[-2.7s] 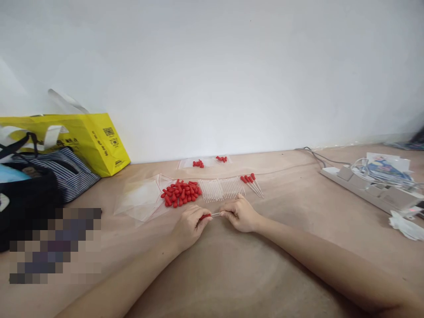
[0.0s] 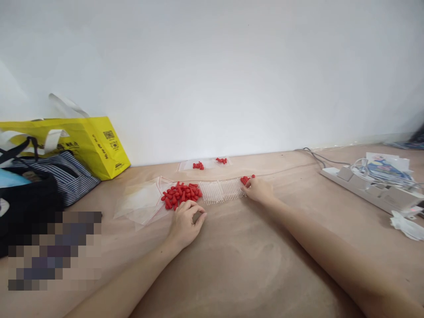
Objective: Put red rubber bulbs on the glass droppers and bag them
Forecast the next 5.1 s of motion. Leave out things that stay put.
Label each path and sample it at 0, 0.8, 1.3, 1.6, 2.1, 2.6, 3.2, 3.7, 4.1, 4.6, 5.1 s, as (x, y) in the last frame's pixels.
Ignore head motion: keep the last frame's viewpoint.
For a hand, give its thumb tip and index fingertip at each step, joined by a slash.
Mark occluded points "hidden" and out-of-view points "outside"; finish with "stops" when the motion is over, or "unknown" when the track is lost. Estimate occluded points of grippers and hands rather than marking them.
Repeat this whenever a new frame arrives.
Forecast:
red rubber bulb: hidden hidden (189, 184) (203, 205) (205, 216) (205, 211) (207, 217) (206, 221) (207, 218) (206, 202) (239, 179)
clear glass dropper tube: hidden hidden (222, 214) (222, 215) (228, 205) (219, 211) (219, 214) (218, 218) (218, 216) (221, 206) (244, 186)
left hand: (204, 214)/(204, 215) (191, 191)/(190, 191) (186, 187)/(185, 186) (201, 206)/(204, 200) (206, 217)/(210, 218) (207, 213)/(210, 213) (210, 217)/(212, 220) (212, 220)/(212, 222) (213, 219)/(213, 219) (206, 211)/(205, 197) (204, 213)/(205, 208)
right hand: (243, 187)/(247, 190) (241, 187)/(244, 191) (230, 215)/(232, 216) (228, 218)/(232, 213) (234, 206)/(234, 209) (228, 213)/(219, 212) (225, 215)/(221, 217) (222, 216)/(220, 221) (221, 215)/(219, 219) (228, 207)/(227, 209) (246, 187)/(246, 191)

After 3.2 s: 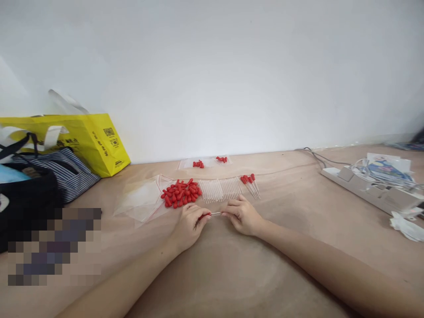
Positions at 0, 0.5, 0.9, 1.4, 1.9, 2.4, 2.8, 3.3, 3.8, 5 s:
red rubber bulb: (206, 216) (206, 219) (206, 216) (206, 200) (240, 178) stops
clear glass dropper tube: (219, 213) (217, 216) (218, 214) (220, 204) (244, 185) (242, 183) (243, 184) (244, 186) stops
left hand: (210, 216)/(211, 218) (211, 218)/(211, 221) (212, 217)/(212, 218) (206, 209)/(204, 196) (203, 211)/(204, 206) (204, 211)/(205, 211) (202, 210)/(203, 211) (190, 199)/(189, 200) (184, 193)/(179, 193) (207, 213)/(210, 213)
right hand: (225, 214)/(220, 216) (221, 215)/(220, 220) (220, 214)/(219, 218) (227, 206)/(226, 208) (246, 187)/(246, 190) (243, 185)/(243, 188) (241, 182)/(242, 184) (238, 185)/(239, 187) (235, 212)/(235, 213) (226, 211)/(219, 211)

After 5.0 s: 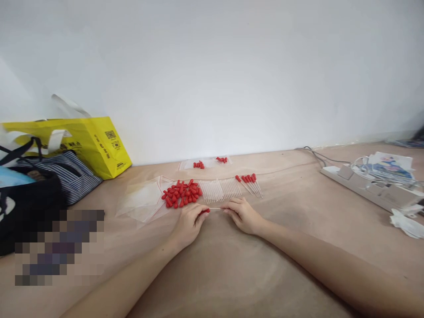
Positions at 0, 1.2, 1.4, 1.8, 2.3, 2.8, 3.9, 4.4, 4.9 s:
red rubber bulb: (205, 210) (206, 214) (208, 213) (231, 177) (238, 178) hidden hidden hidden hidden
clear glass dropper tube: (218, 208) (218, 212) (221, 211) (240, 183) (244, 184) hidden hidden hidden hidden
clear glass dropper tube: hidden hidden hidden hidden hidden hidden (230, 199) (221, 206) (220, 205)
left hand: (208, 212)/(211, 213) (214, 217)/(213, 215) (212, 216)/(211, 216) (207, 214)/(205, 200) (202, 211)/(201, 211) (196, 192)/(197, 190) (203, 207)/(208, 200) (209, 209)/(211, 209) (208, 208)/(212, 206)
right hand: (227, 210)/(220, 211) (224, 212)/(220, 215) (225, 210)/(221, 214) (243, 187)/(241, 189) (247, 183)/(249, 184) (238, 185)/(241, 187) (237, 203)/(233, 202) (230, 211)/(220, 209) (230, 208)/(221, 206)

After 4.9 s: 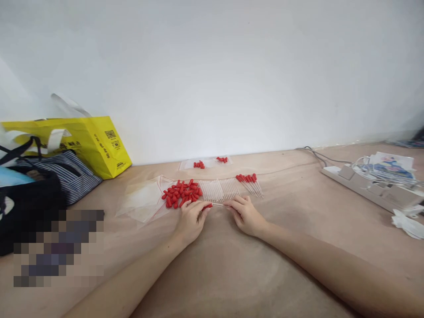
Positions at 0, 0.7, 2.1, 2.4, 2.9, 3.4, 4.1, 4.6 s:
red rubber bulb: (207, 206) (208, 211) (222, 187) (240, 178) (238, 177) hidden hidden hidden
clear glass dropper tube: (221, 205) (222, 209) (232, 192) (246, 184) hidden hidden hidden hidden
red rubber bulb: hidden hidden hidden hidden hidden hidden (202, 192) (208, 219)
clear glass dropper tube: hidden hidden hidden hidden hidden hidden (236, 192) (228, 207)
left hand: (209, 208)/(212, 206) (212, 211)/(214, 213) (207, 207)/(206, 192) (206, 208)/(207, 199) (198, 201)/(195, 196) (196, 194)/(192, 192) (200, 195)/(198, 197) (211, 218)/(213, 218)
right hand: (231, 208)/(222, 206) (229, 211)/(222, 213) (236, 194)/(233, 196) (251, 181)/(250, 181) (241, 183)/(242, 187) (238, 185)/(238, 183) (241, 195)/(240, 197) (235, 209)/(227, 208)

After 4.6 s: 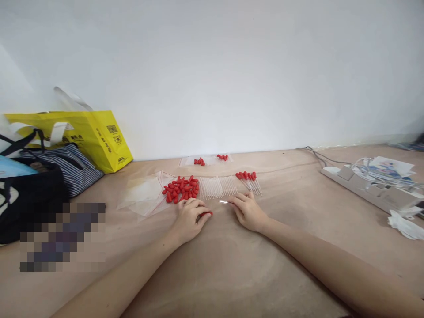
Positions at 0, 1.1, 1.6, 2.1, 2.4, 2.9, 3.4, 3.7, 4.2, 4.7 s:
red rubber bulb: (207, 214) (209, 214) (208, 214) (207, 212) (216, 192) (237, 176) hidden hidden hidden hidden
clear glass dropper tube: (227, 203) (221, 213) (219, 213) (220, 211) (227, 197) hidden hidden hidden hidden hidden
red rubber bulb: hidden hidden hidden hidden hidden hidden hidden hidden (195, 188) (207, 215)
clear glass dropper tube: hidden hidden hidden hidden hidden hidden hidden hidden (234, 187) (225, 204)
left hand: (210, 213)/(212, 213) (213, 214)/(213, 217) (213, 214)/(213, 218) (212, 214)/(212, 215) (210, 211)/(207, 193) (202, 207)/(202, 202) (196, 193)/(194, 190) (200, 191)/(197, 190) (194, 191)/(194, 183) (209, 218)/(213, 213)
right hand: (234, 205)/(226, 205) (228, 212)/(221, 215) (224, 213)/(219, 216) (222, 212)/(219, 212) (230, 198)/(229, 200) (240, 181)/(241, 181) (237, 184)/(238, 184) (235, 182)/(237, 184) (241, 194)/(237, 192) (235, 206)/(228, 206)

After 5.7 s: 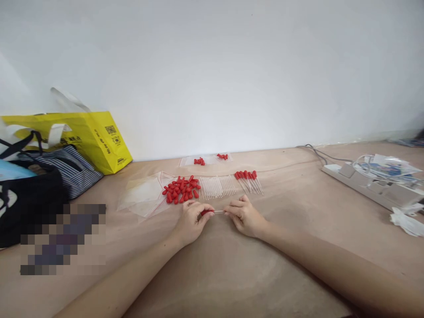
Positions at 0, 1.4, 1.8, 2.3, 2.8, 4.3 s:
red rubber bulb: (208, 212) (209, 213) (216, 195) (237, 175) hidden hidden
clear glass dropper tube: (221, 211) (222, 212) (228, 198) hidden hidden hidden
left hand: (213, 213)/(214, 214) (215, 216)/(214, 217) (210, 209)/(210, 201) (207, 210)/(208, 210) (200, 198)/(199, 194) (211, 210)/(213, 211)
right hand: (228, 213)/(221, 215) (225, 212)/(222, 216) (232, 197)/(230, 202) (242, 177)/(243, 179) (236, 183)/(238, 183) (231, 208)/(225, 208)

